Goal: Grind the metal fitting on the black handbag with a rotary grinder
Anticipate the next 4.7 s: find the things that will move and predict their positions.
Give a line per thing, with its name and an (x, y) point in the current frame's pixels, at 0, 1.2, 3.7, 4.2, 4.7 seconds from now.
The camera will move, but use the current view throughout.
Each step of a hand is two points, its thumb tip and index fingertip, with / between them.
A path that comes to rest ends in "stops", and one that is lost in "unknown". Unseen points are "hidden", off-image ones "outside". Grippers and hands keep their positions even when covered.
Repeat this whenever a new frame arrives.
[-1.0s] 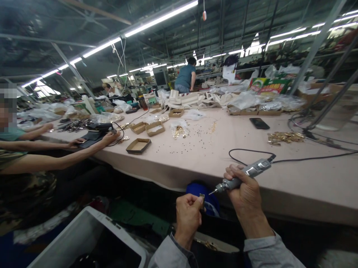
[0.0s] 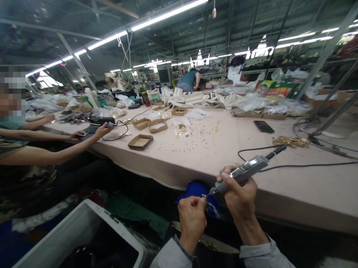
grey corded rotary tool: (239, 174) (235, 174) (250, 133) (242, 132) (241, 131)
small gold metal fitting: (204, 199) (205, 200) hidden hidden (195, 189)
right hand: (224, 174)/(231, 171) (221, 176)/(225, 174) (249, 126)/(252, 130) (236, 132)/(241, 131) (234, 132)/(241, 131)

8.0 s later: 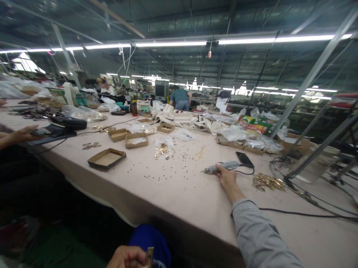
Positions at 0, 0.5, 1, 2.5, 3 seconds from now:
grey corded rotary tool: (222, 167) (223, 167) (225, 167) (203, 239) (204, 244)
right hand: (216, 164)/(222, 165) (216, 164)/(223, 165) (219, 165)/(224, 164) (187, 246)/(198, 229) (182, 258)/(197, 234)

